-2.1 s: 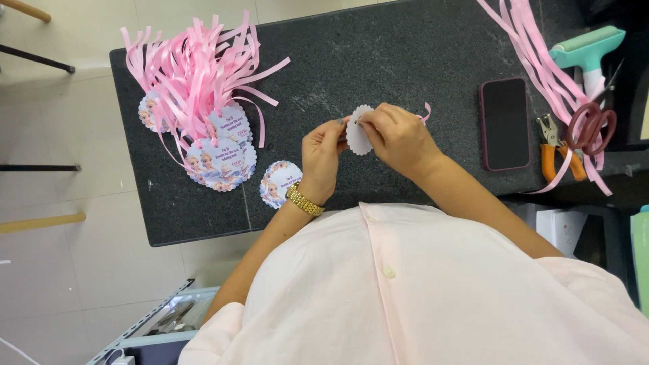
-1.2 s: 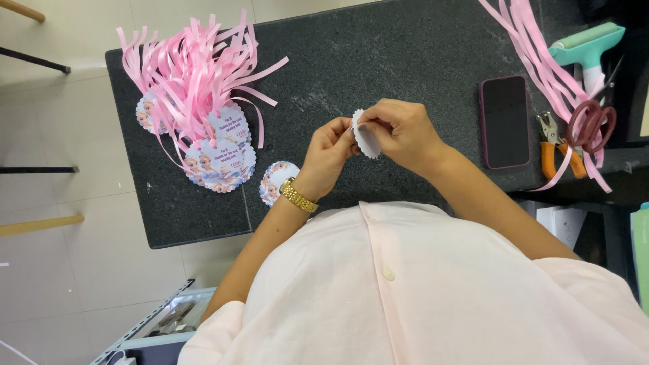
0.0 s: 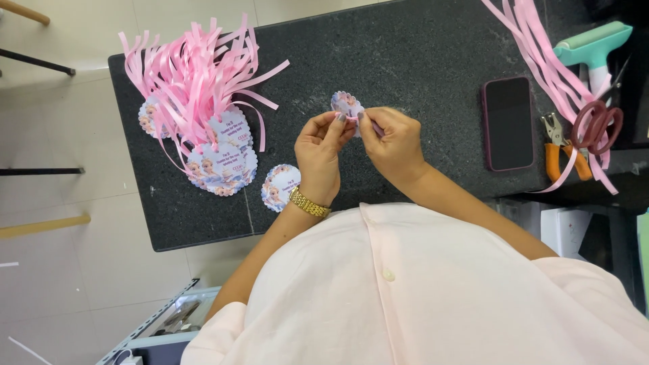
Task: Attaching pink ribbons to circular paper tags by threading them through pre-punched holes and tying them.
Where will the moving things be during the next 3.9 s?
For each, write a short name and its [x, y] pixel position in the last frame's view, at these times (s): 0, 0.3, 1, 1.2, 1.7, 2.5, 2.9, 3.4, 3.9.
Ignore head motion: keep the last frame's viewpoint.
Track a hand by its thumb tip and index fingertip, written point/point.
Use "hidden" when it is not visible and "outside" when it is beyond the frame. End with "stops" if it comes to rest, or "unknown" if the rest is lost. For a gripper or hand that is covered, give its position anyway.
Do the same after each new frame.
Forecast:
round scalloped paper tag: [348, 113] [348, 113] [345, 118] [343, 120] [346, 142] [354, 163] [350, 165] [356, 157] [359, 156]
pink satin ribbon: [353, 120] [353, 119] [348, 120] [347, 121] [354, 116] [363, 136] [356, 112] [354, 125] [352, 128]
left hand: [343, 117]/[339, 113] [345, 117]/[340, 111] [344, 117]/[329, 103] [346, 118]/[331, 99] [350, 120]/[359, 99] [365, 142]/[357, 100] [351, 141]/[346, 108] [351, 129]/[344, 113] [360, 142]/[342, 106]
right hand: [364, 112]/[358, 122] [362, 112]/[355, 119] [360, 115]/[354, 123] [359, 118]/[353, 125] [359, 125]/[361, 140] [371, 133]/[363, 117] [356, 131]/[366, 127] [361, 122]/[360, 128] [353, 127]/[348, 119]

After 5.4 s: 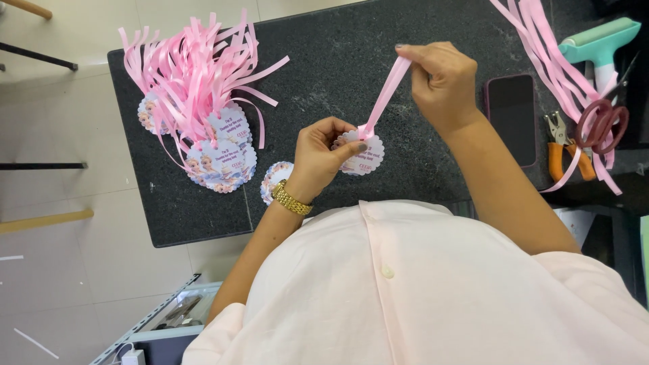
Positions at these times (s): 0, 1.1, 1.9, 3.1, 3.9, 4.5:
round scalloped paper tag: [359, 152] [338, 131] [334, 132] [334, 128] [331, 124] [328, 124]
pink satin ribbon: [386, 95] [359, 132] [365, 139] [366, 143] [372, 147] [356, 138]
left hand: [366, 146]/[357, 136] [350, 134]/[354, 138] [338, 132]/[340, 144] [344, 134]/[347, 140] [343, 130]/[343, 136] [351, 131]/[349, 139]
right hand: [417, 53]/[397, 52] [363, 133]/[363, 130] [360, 113]/[351, 118] [358, 127]/[354, 130] [362, 130]/[359, 143] [358, 135]/[358, 128]

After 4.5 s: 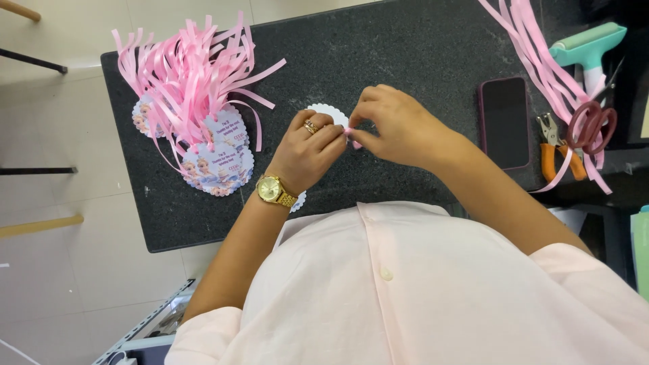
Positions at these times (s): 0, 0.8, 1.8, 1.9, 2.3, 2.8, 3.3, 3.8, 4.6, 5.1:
round scalloped paper tag: [324, 125] [329, 132] [334, 132] [333, 130] [331, 138] [331, 141] [339, 137] [333, 136] [332, 146] [335, 148]
pink satin ribbon: [353, 138] [356, 154] [355, 148] [360, 145] [352, 126] [349, 128] [382, 155] [360, 116] [362, 120] [352, 118]
left hand: [348, 131]/[346, 139] [340, 132]/[339, 145] [334, 127]/[338, 135] [332, 128]/[337, 135] [335, 133]/[337, 133] [334, 124]/[339, 127] [337, 120]/[345, 128] [335, 119]/[337, 121] [346, 139]/[336, 126] [345, 142]/[339, 127]
right hand: [355, 135]/[354, 129] [348, 134]/[353, 138] [348, 139]/[351, 126] [351, 134]/[353, 126] [359, 120]/[353, 118] [348, 123]/[346, 125] [347, 124]/[347, 123] [348, 129]/[341, 117] [354, 127]/[348, 121] [357, 104]/[355, 110]

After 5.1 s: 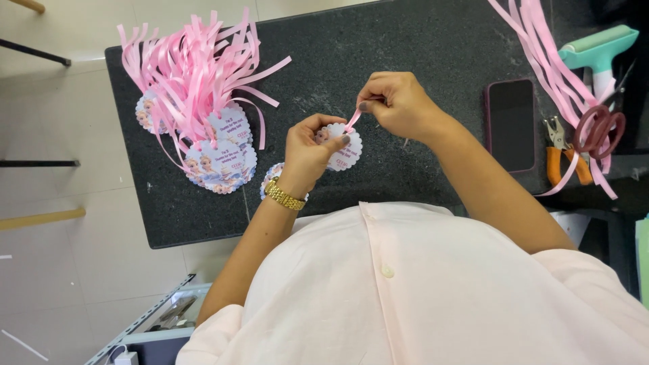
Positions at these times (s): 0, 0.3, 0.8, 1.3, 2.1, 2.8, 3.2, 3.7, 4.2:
round scalloped paper tag: [339, 146] [331, 146] [332, 148] [334, 149] [331, 136] [331, 137] [335, 139] [329, 134] [320, 127]
pink satin ribbon: [356, 117] [356, 111] [356, 124] [358, 124] [375, 88] [361, 113] [347, 117] [356, 105] [353, 126]
left hand: [349, 141]/[343, 125] [346, 140]/[343, 122] [343, 142]/[335, 117] [344, 144]/[337, 123] [335, 133]/[326, 119] [338, 135]/[327, 119] [342, 139]/[333, 127] [336, 131]/[321, 119] [338, 136]/[341, 140]
right hand: [362, 102]/[359, 108] [362, 111]/[359, 108] [342, 134]/[343, 131] [346, 132]/[349, 135] [390, 69]/[388, 58] [349, 122]/[340, 108] [349, 114]/[342, 109] [353, 117]/[346, 99] [348, 131]/[347, 126]

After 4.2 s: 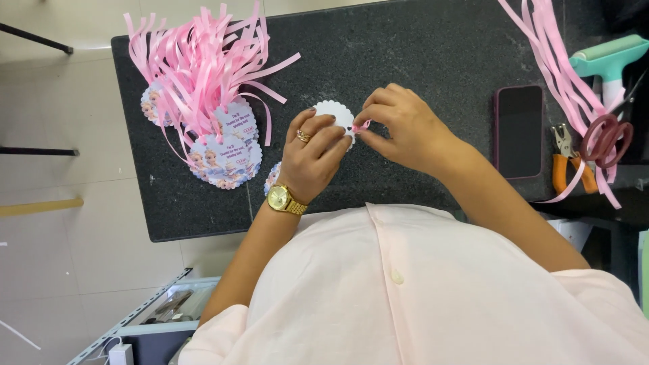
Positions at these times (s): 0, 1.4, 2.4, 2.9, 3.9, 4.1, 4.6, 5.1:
round scalloped paper tag: [331, 126] [353, 147] [360, 146] [363, 151] [362, 153] [365, 139] [368, 127] [356, 129]
pink satin ribbon: [363, 126] [382, 88] [351, 95] [346, 108] [360, 117] [364, 117] [374, 124] [363, 133]
left hand: [348, 136]/[351, 139] [361, 141]/[358, 140] [362, 137]/[363, 139] [366, 140]/[367, 143] [363, 144]/[365, 145] [366, 153]/[362, 152] [369, 139]/[366, 139] [364, 146]/[364, 146]
right hand: [358, 130]/[357, 125] [371, 136]/[369, 135] [369, 134]/[368, 132] [370, 141]/[368, 145] [366, 135]/[361, 142] [365, 136]/[361, 141] [373, 127]/[369, 132] [365, 137]/[363, 124]

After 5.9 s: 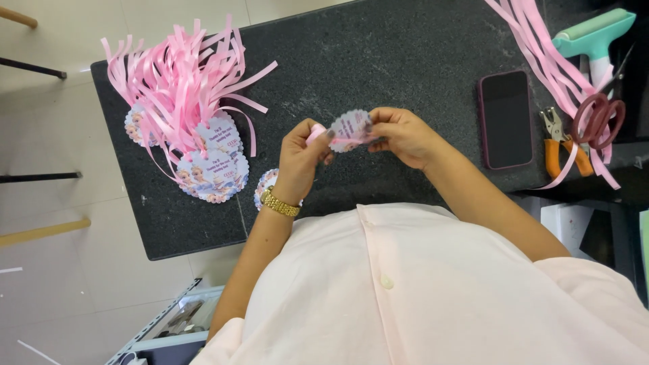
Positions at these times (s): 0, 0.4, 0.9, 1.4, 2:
round scalloped paper tag: [350, 131] [345, 160] [376, 165] [439, 114] [583, 87]
pink satin ribbon: [322, 135] [339, 136] [337, 139] [318, 126] [404, 125]
left hand: [332, 130]/[327, 141] [330, 121]/[343, 126] [339, 122]/[341, 138] [344, 114]/[341, 129] [429, 119]/[420, 139]
right hand: [366, 132]/[359, 124] [346, 154]/[339, 142] [372, 157]/[361, 147] [442, 109]/[440, 87] [473, 119]/[470, 83]

